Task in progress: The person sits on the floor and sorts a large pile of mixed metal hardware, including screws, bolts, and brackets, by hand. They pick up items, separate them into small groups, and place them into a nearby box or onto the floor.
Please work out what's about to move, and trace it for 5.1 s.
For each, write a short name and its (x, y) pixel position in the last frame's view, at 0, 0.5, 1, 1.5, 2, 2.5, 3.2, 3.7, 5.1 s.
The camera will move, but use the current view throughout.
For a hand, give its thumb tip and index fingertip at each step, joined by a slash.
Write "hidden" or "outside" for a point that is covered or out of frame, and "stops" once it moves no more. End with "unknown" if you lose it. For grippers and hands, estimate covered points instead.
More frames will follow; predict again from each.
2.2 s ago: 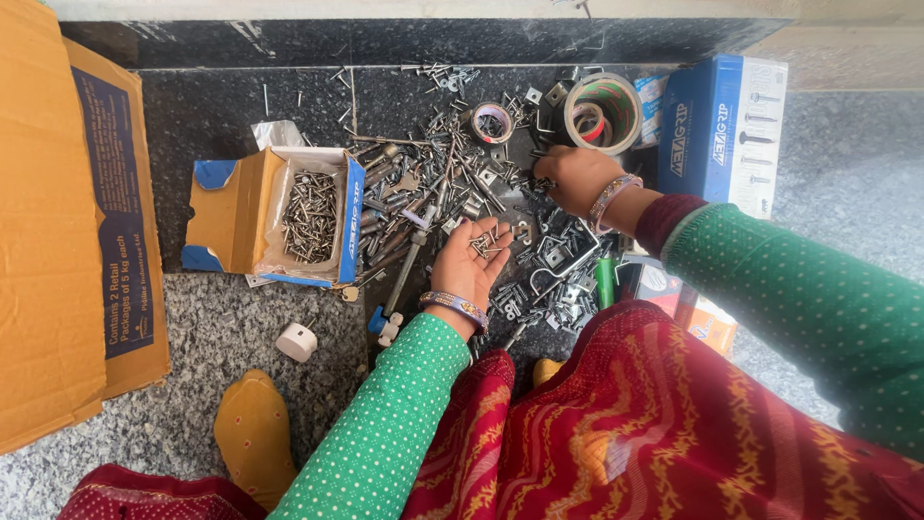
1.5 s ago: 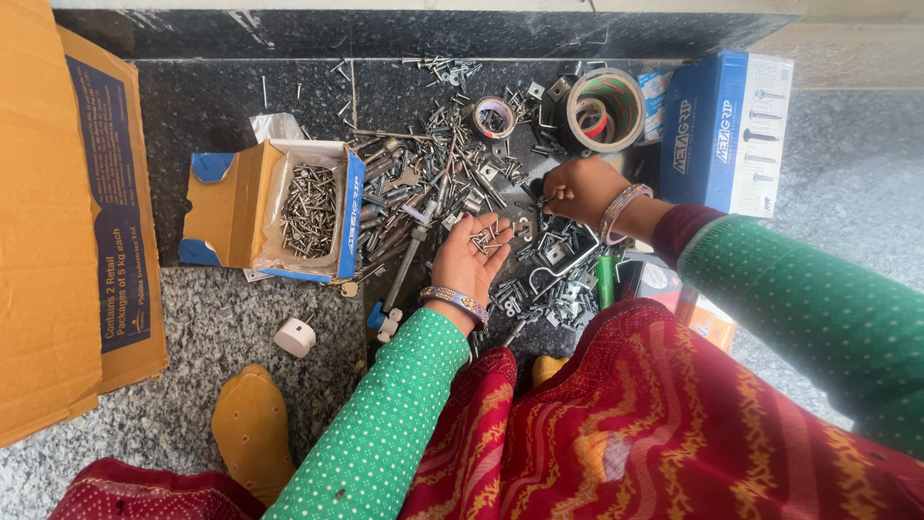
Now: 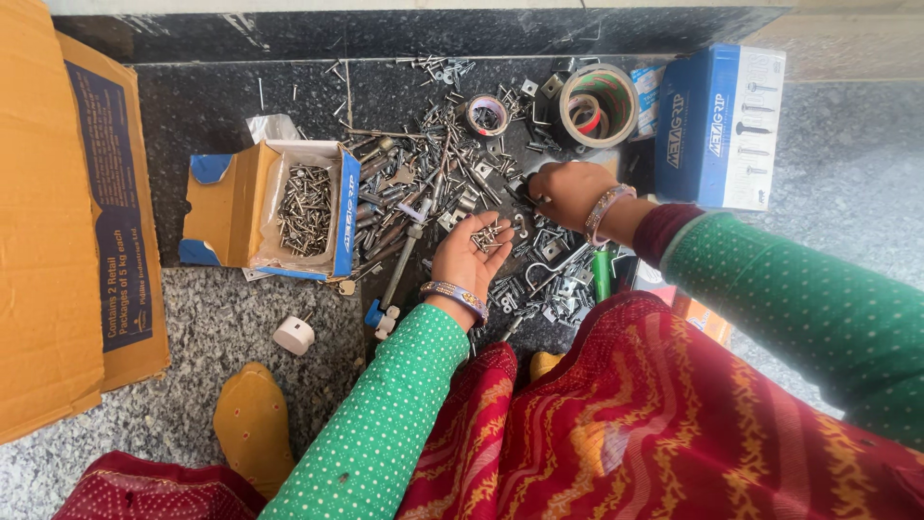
handful of silver screws: (487, 237) (483, 236) (485, 237) (485, 238) (482, 238) (479, 239) (480, 238) (477, 236) (466, 241)
left hand: (473, 217)/(492, 216) (472, 217)/(489, 214) (472, 218)/(490, 216) (470, 219)/(488, 217) (464, 220)/(484, 217) (465, 218)/(484, 217) (465, 219)/(485, 217) (462, 216)/(481, 214) (451, 218)/(471, 220)
right hand: (541, 211)/(539, 199) (524, 222)/(520, 215) (543, 212)/(544, 209) (517, 190)/(514, 185) (531, 182)/(531, 176) (536, 183)/(530, 176) (531, 192)/(531, 176) (498, 223)/(500, 212) (535, 171)/(528, 168)

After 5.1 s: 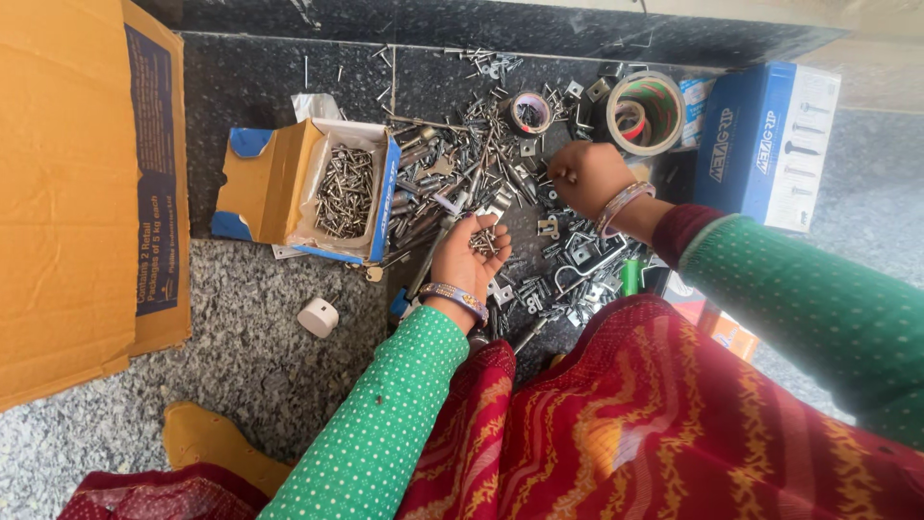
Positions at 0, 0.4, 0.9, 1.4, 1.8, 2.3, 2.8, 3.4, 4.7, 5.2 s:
right hand: (558, 177)/(551, 173) (523, 189)/(516, 184) (546, 197)/(538, 168) (552, 191)/(543, 184) (557, 191)/(555, 185) (551, 198)/(553, 185) (536, 213)/(537, 207) (552, 186)/(554, 179) (522, 220)/(523, 213) (538, 234)/(538, 227)

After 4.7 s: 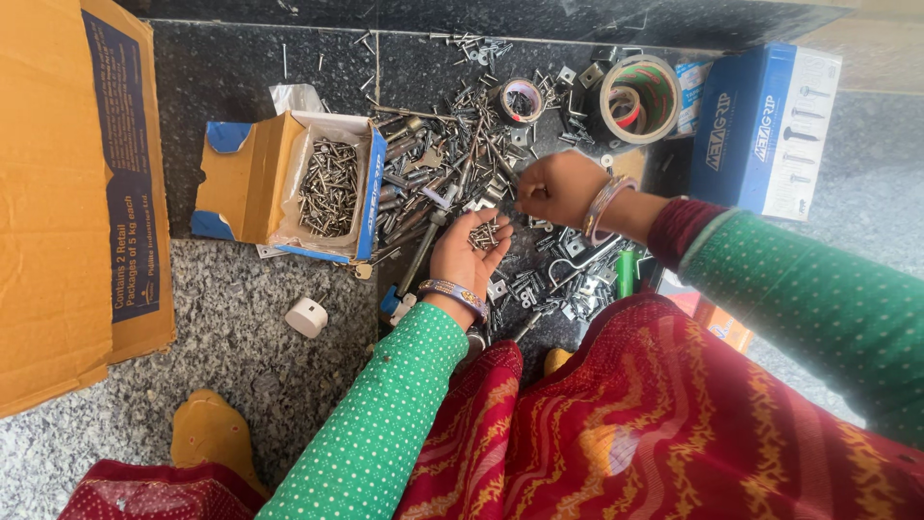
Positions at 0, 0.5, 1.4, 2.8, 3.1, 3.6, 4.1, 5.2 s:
handful of silver screws: (484, 234) (479, 233) (480, 236) (477, 237) (477, 235) (311, 170) hidden hidden
left hand: (473, 214)/(491, 213) (466, 212)/(485, 212) (466, 215)/(485, 214) (463, 215)/(483, 214) (464, 212)/(483, 209) (278, 145)/(314, 144) (342, 158)/(357, 152) (484, 242)/(459, 194)
right hand: (521, 210)/(523, 203) (538, 225)/(538, 217) (526, 198)/(522, 178) (531, 218)/(538, 215) (504, 224)/(506, 219) (522, 174)/(530, 179) (523, 184)/(531, 181) (546, 218)/(531, 186)

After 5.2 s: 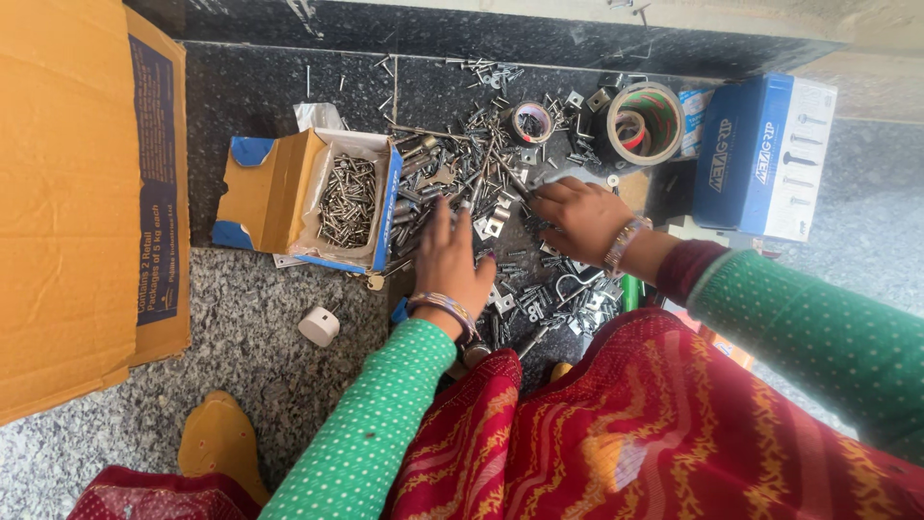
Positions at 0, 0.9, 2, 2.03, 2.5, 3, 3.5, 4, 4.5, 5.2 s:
flat silver key: (442, 175) hidden (463, 204) (462, 204) (467, 209) (471, 219) stops
left hand: (487, 258)/(463, 212) (501, 218)/(487, 174) (513, 292)/(516, 241) (513, 292)/(516, 241) (513, 291)/(505, 256) (520, 292)/(511, 269) (518, 274)/(513, 251) (465, 213)/(486, 212) (454, 205)/(485, 191) (449, 202)/(482, 186)
right hand: (548, 237)/(533, 205) (550, 201)/(537, 175) (537, 209)/(517, 189) (540, 209)/(520, 190) (535, 197)/(526, 165) (504, 215)/(507, 172) (530, 204)/(523, 184) (495, 236)/(484, 224) (515, 190)/(511, 187) (507, 226)/(500, 206)

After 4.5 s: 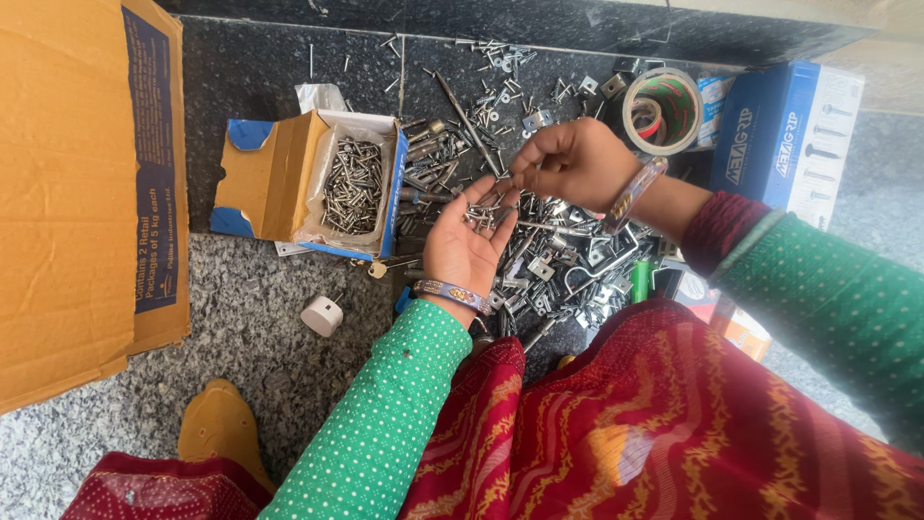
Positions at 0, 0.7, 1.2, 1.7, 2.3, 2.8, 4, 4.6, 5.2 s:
small bunch of silver screws: (482, 217) (481, 212) (361, 185) hidden hidden hidden hidden hidden hidden
left hand: (458, 195)/(490, 181) (453, 192)/(488, 176) (315, 156)/(346, 164) (295, 160)/(332, 150) (405, 176)/(419, 172) (439, 207)/(467, 207) (478, 200)/(473, 201) (424, 165)/(419, 165) (353, 153)/(350, 145)
right hand: (522, 180)/(518, 177) (513, 218)/(506, 197) (536, 219)/(539, 206) (541, 213)/(543, 202) (530, 186)/(529, 179) (486, 195)/(497, 201) (534, 212)/(531, 209) stops

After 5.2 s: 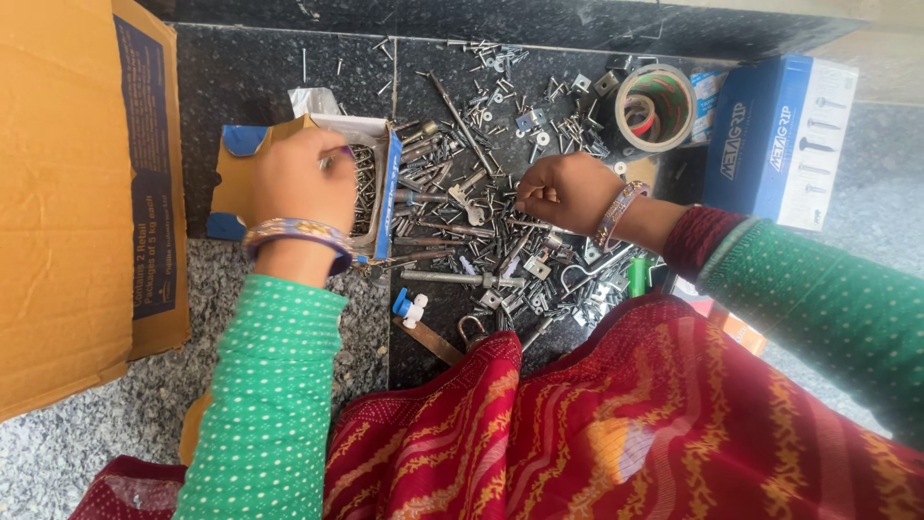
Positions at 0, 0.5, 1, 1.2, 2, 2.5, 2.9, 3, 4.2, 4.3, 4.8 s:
open blue and yellow screw box: (335, 188) (335, 188) (335, 188) (335, 188) (335, 188) (335, 188) (335, 188) (335, 188) (312, 190) (309, 191) (304, 192)
left hand: (342, 149)/(339, 141) (481, 197)/(474, 187) (474, 193)/(478, 188) (474, 193)/(478, 188) (477, 177)/(470, 169) (340, 175)/(325, 167) (426, 173)/(431, 167) (433, 179)/(437, 178) (415, 188)/(425, 175) (416, 194)/(421, 188) (412, 206)/(410, 206)
right hand: (522, 208)/(522, 202) (531, 211)/(532, 206) (536, 211)/(539, 206) (537, 213)/(539, 206) (538, 217)/(538, 210) (535, 220)/(534, 213) (536, 219)/(538, 213) (539, 220)/(540, 214) (534, 223)/(531, 218) stops

